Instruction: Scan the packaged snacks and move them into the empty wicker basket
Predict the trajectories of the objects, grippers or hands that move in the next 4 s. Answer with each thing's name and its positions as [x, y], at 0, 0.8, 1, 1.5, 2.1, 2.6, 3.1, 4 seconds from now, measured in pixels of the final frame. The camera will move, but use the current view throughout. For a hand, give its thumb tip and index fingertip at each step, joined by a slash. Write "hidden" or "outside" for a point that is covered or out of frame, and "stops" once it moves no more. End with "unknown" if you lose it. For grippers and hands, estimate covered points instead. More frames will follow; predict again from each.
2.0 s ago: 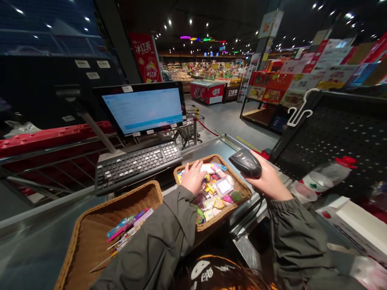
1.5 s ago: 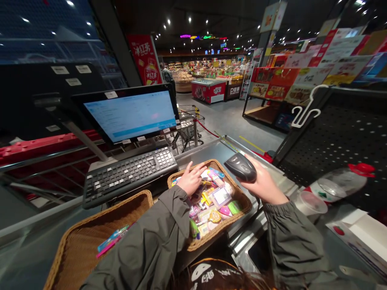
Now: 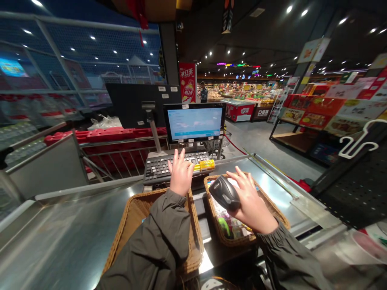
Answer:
black handheld barcode scanner: [225, 193] [217, 190] [214, 190] [210, 191] [209, 195] [243, 187] [282, 181] [282, 177]
yellow candy tube: [205, 165] [191, 172] [181, 181] [159, 221] [155, 260] [159, 253] stops
left hand: [192, 164]/[193, 170] [179, 170]/[180, 176] [171, 177]/[172, 184] [152, 213]/[153, 218] [156, 248]/[158, 243] [165, 228]/[170, 220] [224, 208]/[225, 200] [243, 189]/[244, 184]
right hand: [232, 203]/[223, 186] [222, 202]/[213, 186] [219, 201]/[211, 186] [213, 203]/[207, 188] [211, 208]/[205, 191] [240, 200]/[239, 183] [278, 192]/[281, 174] [279, 186]/[278, 171]

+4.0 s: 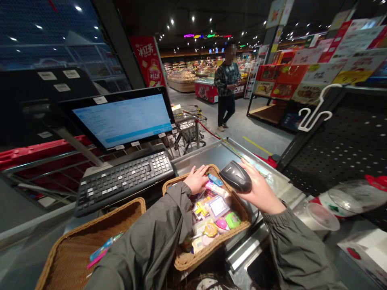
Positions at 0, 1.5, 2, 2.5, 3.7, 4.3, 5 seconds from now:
black handheld barcode scanner: [236, 176] [132, 234] [117, 243] [113, 248] [124, 241] [124, 243] [172, 216]
pink candy tube: [215, 189] [107, 209] [95, 214] [90, 219] [117, 250] [132, 275] hidden
left hand: [206, 189]/[209, 182] [96, 221]/[97, 206] [87, 225]/[87, 210] [83, 230]/[82, 215] [114, 255]/[117, 240] [125, 285]/[133, 263] [145, 240]/[148, 221]
right hand: [233, 188]/[232, 169] [140, 251]/[127, 226] [126, 262]/[113, 237] [121, 265]/[109, 241] [132, 258]/[120, 237] [129, 261]/[121, 240] [176, 233]/[169, 208]

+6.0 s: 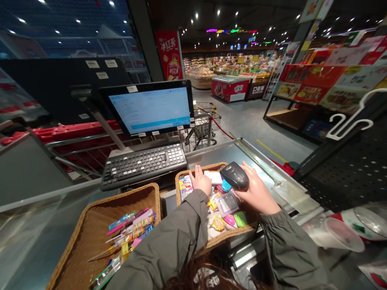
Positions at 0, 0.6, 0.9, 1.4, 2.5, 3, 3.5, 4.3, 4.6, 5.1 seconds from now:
black handheld barcode scanner: [235, 176] [232, 177] [216, 185] [147, 202] [147, 206] [149, 205] [148, 207] [172, 200] [204, 188] [217, 183]
small white box with red edge: [213, 177] [210, 170] [186, 167] [134, 187] [129, 193] [122, 207] [132, 232] [142, 262] stops
left hand: [211, 179]/[207, 179] [208, 174]/[208, 177] [175, 169]/[175, 172] [123, 190]/[123, 194] [116, 195]/[117, 198] [111, 209]/[110, 211] [124, 229]/[123, 234] [141, 238]/[146, 232] [167, 218]/[171, 207] [186, 185]/[188, 178]
right hand: [234, 188]/[232, 173] [230, 188]/[230, 171] [216, 196]/[211, 178] [156, 215]/[144, 194] [154, 222]/[144, 202] [155, 221]/[146, 202] [153, 223]/[144, 204] [175, 216]/[170, 195] [202, 205]/[202, 185] [216, 197]/[214, 177]

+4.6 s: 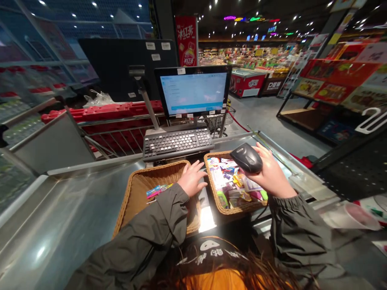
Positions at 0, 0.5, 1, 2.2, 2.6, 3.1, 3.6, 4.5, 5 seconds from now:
black handheld barcode scanner: [246, 158] [254, 156] [246, 154] [243, 159] [239, 161] [224, 157] [219, 156] [216, 161] [202, 167]
flat pink and yellow snack packet: hidden [218, 178] [216, 180] [207, 153] [201, 150] [193, 144] [190, 147] [181, 156] [164, 180]
left hand: [204, 184]/[207, 176] [215, 163]/[216, 158] [215, 165]/[214, 163] [189, 157]/[187, 163] [185, 155]/[183, 163] [178, 152]/[179, 159] [176, 154]/[175, 162] [166, 162]/[166, 168] [152, 182]/[152, 188]
right hand: [244, 171]/[243, 155] [253, 167]/[251, 152] [246, 165]/[243, 151] [243, 170]/[240, 155] [240, 173]/[235, 157] [229, 170]/[222, 153] [225, 168]/[216, 153] [220, 171]/[212, 156] [207, 178]/[199, 164]

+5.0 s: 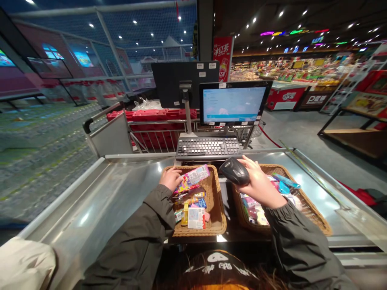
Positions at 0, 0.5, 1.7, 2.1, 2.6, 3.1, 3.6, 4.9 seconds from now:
black handheld barcode scanner: [234, 172] [229, 176] [310, 172] [306, 169] [306, 169] [271, 171] [244, 176] [233, 175]
flat pink and yellow snack packet: [193, 178] [193, 197] [193, 192] stops
long white snack stick with blue end: hidden hidden [266, 174] [266, 175] [269, 165] [241, 153] [220, 154] [206, 161]
left hand: [182, 178]/[181, 183] [184, 195]/[184, 195] [260, 179]/[255, 177] [261, 180]/[256, 179] [259, 166]/[257, 166] [230, 158]/[227, 158] [208, 160]/[206, 159] [194, 167]/[193, 167]
right hand: [238, 183]/[231, 169] [232, 188]/[225, 174] [305, 182]/[305, 167] [302, 178]/[302, 164] [302, 179]/[302, 165] [273, 182]/[268, 165] [249, 188]/[241, 171] [238, 188]/[231, 171]

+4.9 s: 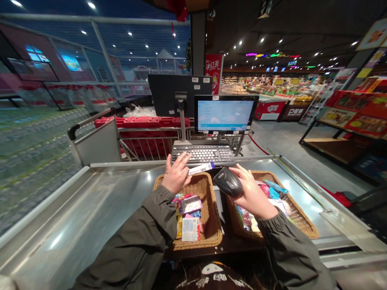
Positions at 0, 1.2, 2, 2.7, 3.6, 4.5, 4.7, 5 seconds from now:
black handheld barcode scanner: [228, 182] [216, 186] [284, 175] [283, 171] [284, 171] [269, 177] [252, 180] [233, 185]
long white snack stick with blue end: [201, 168] [182, 197] [173, 199] [173, 199] [173, 199] hidden hidden hidden
round white wrapped lollipop: hidden hidden [233, 179] [233, 179] [236, 178] [226, 158] [216, 157] [207, 160]
left hand: [190, 175]/[189, 175] [172, 199]/[175, 197] [238, 191]/[236, 182] [237, 180]/[236, 178] [239, 175]/[237, 177] [225, 152]/[223, 155] [211, 152]/[211, 156] [201, 157]/[200, 163]
right hand: [234, 195]/[226, 179] [221, 199]/[214, 185] [281, 186]/[281, 172] [283, 181]/[280, 165] [284, 181]/[282, 165] [270, 187]/[264, 171] [256, 191]/[248, 175] [239, 196]/[231, 180]

